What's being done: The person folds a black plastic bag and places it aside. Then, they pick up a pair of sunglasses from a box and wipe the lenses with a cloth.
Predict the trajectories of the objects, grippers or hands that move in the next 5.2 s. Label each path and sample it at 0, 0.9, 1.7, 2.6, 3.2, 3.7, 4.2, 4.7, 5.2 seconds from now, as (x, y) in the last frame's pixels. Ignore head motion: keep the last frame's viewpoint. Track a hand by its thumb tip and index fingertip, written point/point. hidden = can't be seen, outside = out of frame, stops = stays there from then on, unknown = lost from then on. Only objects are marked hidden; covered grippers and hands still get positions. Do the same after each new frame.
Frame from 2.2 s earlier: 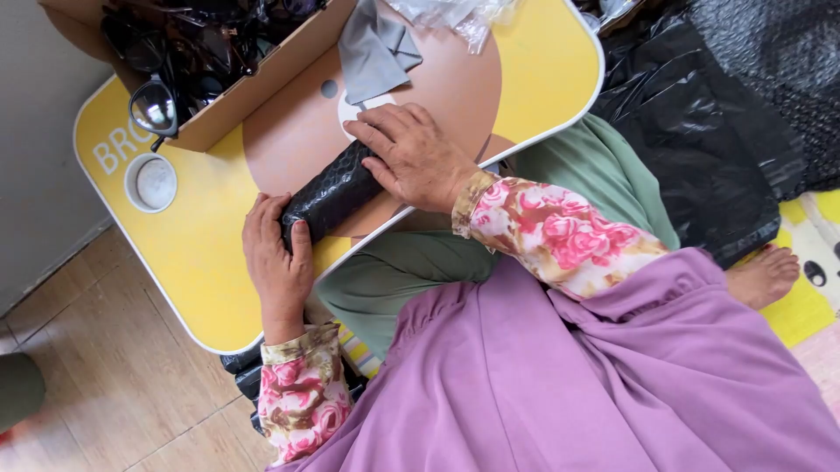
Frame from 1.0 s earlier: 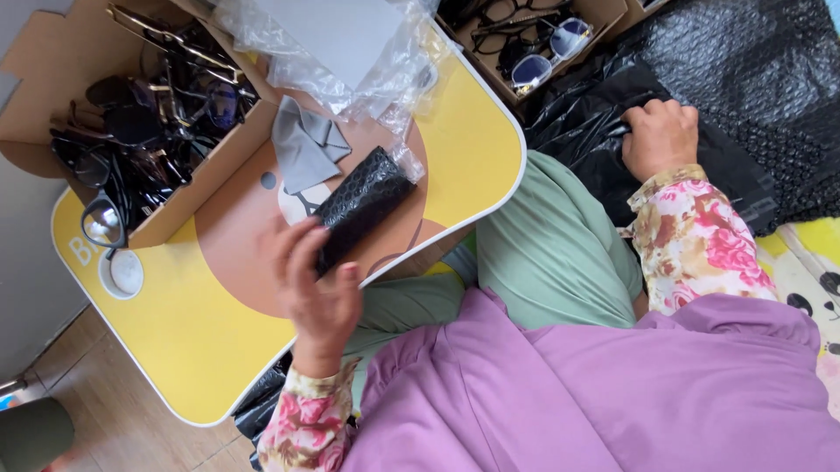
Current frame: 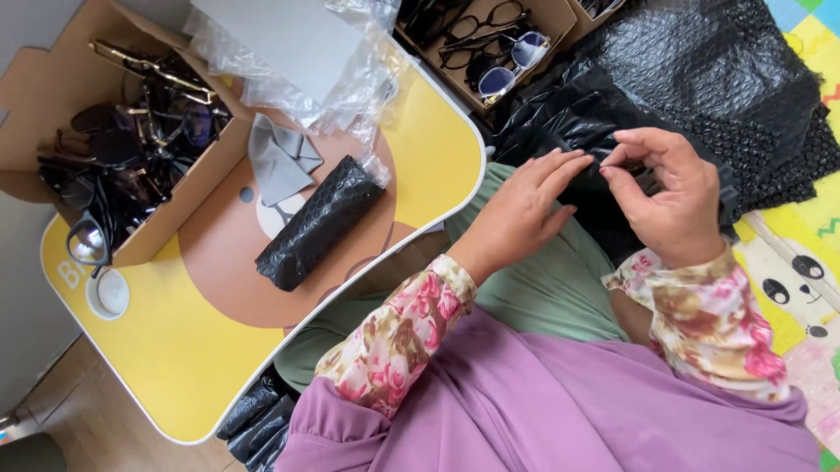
black bubble-wrapped bundle: (322, 223) (322, 223) hidden (340, 194) (314, 228) (308, 244) (309, 280) (342, 313) (354, 239)
black plastic mailer bag: (610, 164) (406, 268) (238, 319) (234, 326) (202, 346) (181, 352) (181, 352) (181, 352) (207, 333)
left hand: (573, 208)/(588, 159) (373, 266)/(367, 260) (134, 340)/(113, 312) (127, 370)/(108, 329) (249, 309)/(203, 290) (287, 289)/(276, 255) (293, 320)/(285, 290) (302, 335)/(297, 323) (286, 290)/(264, 294)
right hand: (607, 164)/(621, 136) (501, 182)/(496, 119) (336, 207)/(298, 189) (369, 219)/(356, 179) (318, 259)/(295, 229) (305, 278)/(295, 236) (314, 321)/(259, 272) (340, 325)/(322, 305) (358, 241)/(354, 234)

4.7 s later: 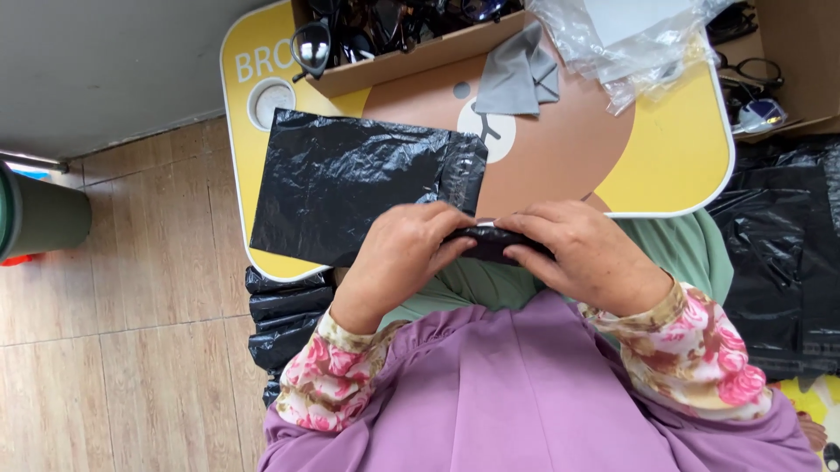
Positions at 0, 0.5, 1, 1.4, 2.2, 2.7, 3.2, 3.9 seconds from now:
black bubble-wrapped bundle: (496, 244) (536, 186) (503, 209) (479, 206) (456, 192) (457, 177) (448, 165) (454, 161)
black plastic mailer bag: (365, 189) (365, 189) (356, 183) (354, 182) (367, 183) (367, 180) (365, 178) (364, 168)
left hand: (473, 240)/(470, 227) (443, 195)/(422, 187) (418, 183)/(410, 188) (414, 175)/(407, 182) (428, 175)/(419, 178) (437, 236)/(422, 229) (447, 248)/(430, 236) (434, 238)/(429, 237)
right hand: (506, 252)/(498, 225) (559, 189)/(553, 181) (523, 205)/(517, 169) (501, 197)/(484, 178) (467, 182)/(456, 169) (474, 222)/(464, 184) (470, 232)/(444, 179) (462, 222)/(441, 192)

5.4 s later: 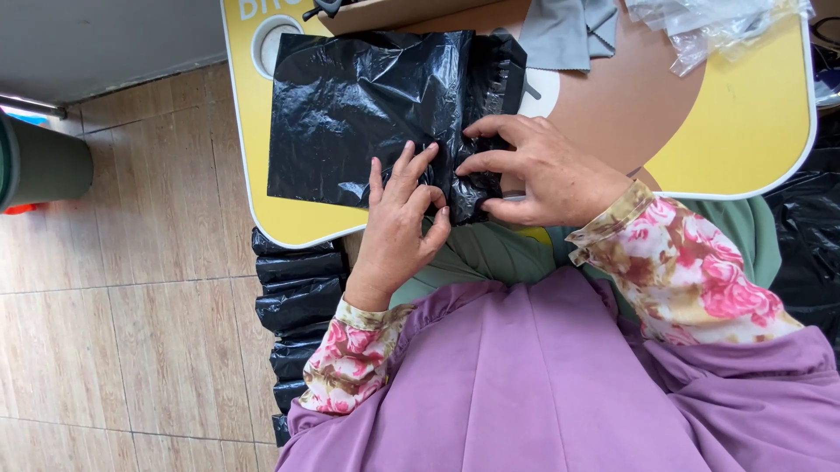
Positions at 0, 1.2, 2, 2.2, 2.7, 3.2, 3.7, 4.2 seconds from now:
black bubble-wrapped bundle: (486, 125) (475, 129) (475, 125) (476, 124) (472, 128) (460, 131) (467, 131) (472, 126)
left hand: (448, 209)/(442, 209) (409, 219)/(394, 195) (416, 209)/(412, 208) (418, 210)/(414, 211) (394, 196)/(382, 166) (408, 218)/(392, 196) (415, 213)/(409, 211) (440, 217)/(412, 202)
right hand: (484, 205)/(460, 169) (451, 206)/(440, 172) (452, 206)/(431, 183) (449, 204)/(426, 175) (457, 204)/(450, 149) (458, 196)/(451, 155) (463, 208)/(439, 188) (465, 199)/(451, 160)

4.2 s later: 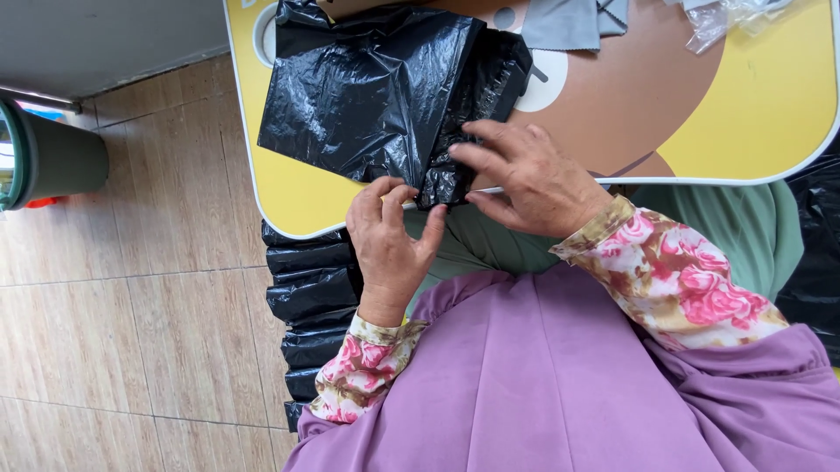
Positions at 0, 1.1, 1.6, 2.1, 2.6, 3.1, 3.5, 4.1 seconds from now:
black bubble-wrapped bundle: (472, 115) (472, 133) hidden hidden hidden hidden hidden hidden
black plastic mailer bag: (386, 102) (401, 117) (414, 123) (420, 126) (417, 124) (418, 138) (406, 142) (417, 157)
left hand: (441, 209)/(413, 194) (416, 186)/(429, 155) (517, 234)/(512, 197) (518, 242)/(520, 222) (510, 247)/(514, 225) (518, 279)/(526, 245) (509, 276)/(520, 253) (412, 199)/(391, 145)
right hand: (467, 190)/(452, 150) (493, 222)/(490, 181) (510, 191)/(481, 169) (490, 218)/(470, 184) (469, 218)/(461, 183) (454, 215)/(473, 199) (471, 215)/(486, 211) (483, 263)/(484, 242)

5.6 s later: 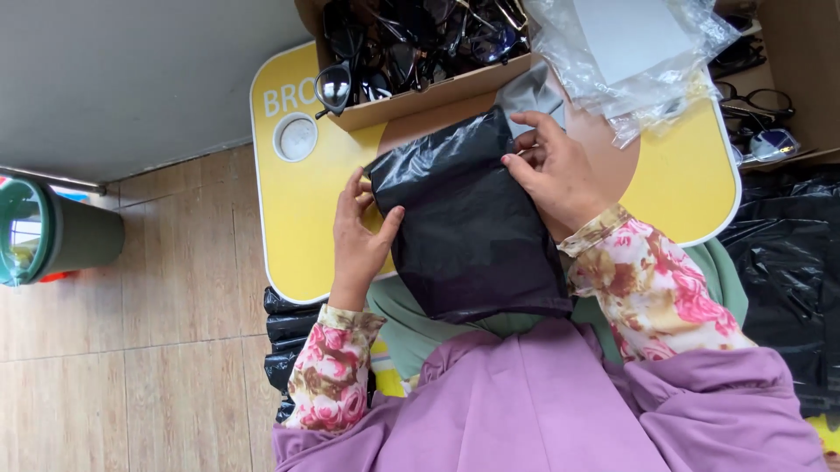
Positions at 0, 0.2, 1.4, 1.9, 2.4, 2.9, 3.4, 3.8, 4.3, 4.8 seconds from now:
black plastic mailer bag: (469, 216) (469, 198) (461, 190) (465, 184) (464, 182) (466, 187) (463, 189) (462, 190) (456, 185) (454, 185)
left hand: (401, 210)/(358, 168) (406, 191)/(352, 145) (402, 190)/(364, 153) (404, 190)/(393, 180) (407, 193)/(401, 171) (459, 213)/(453, 181) (470, 225)/(455, 182) (463, 224)/(440, 179) (452, 224)/(429, 184) (450, 213)/(436, 177)
right hand: (512, 156)/(518, 115) (533, 144)/(546, 107) (519, 153)/(525, 118) (517, 157)/(532, 111) (516, 153)/(535, 103) (511, 157)/(509, 132) (475, 203)/(477, 178) (475, 203)/(477, 177) (453, 201)/(453, 179) (445, 202)/(449, 170)

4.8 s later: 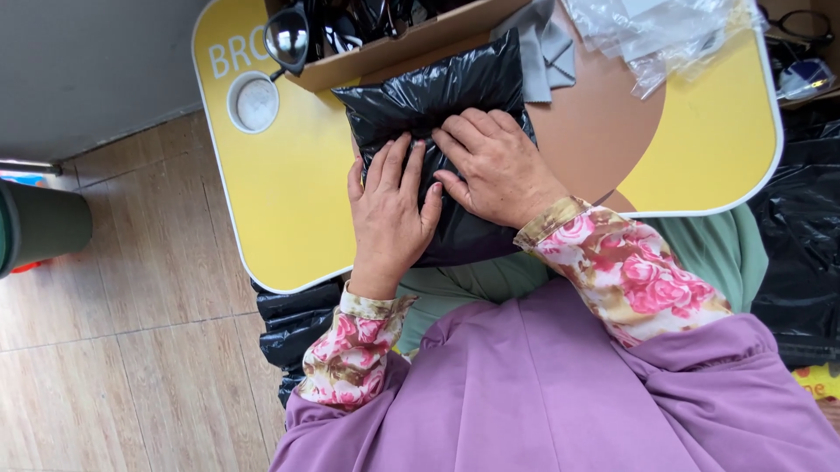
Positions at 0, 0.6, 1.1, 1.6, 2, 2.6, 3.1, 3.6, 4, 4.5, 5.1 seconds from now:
left hand: (440, 185)/(422, 142) (427, 186)/(419, 136) (424, 187)/(419, 140) (406, 184)/(406, 156) (420, 183)/(412, 146) (426, 174)/(409, 135) (425, 174)/(410, 133) (414, 187)/(404, 151) (399, 179)/(392, 149) (390, 176)/(381, 151) (368, 148)/(361, 139)
right hand: (434, 174)/(437, 134) (444, 160)/(423, 124) (436, 164)/(418, 127) (437, 162)/(416, 127) (436, 162)/(419, 125) (439, 177)/(445, 127) (442, 176)/(448, 129) (481, 170)/(482, 120) (480, 159)/(493, 111) stops

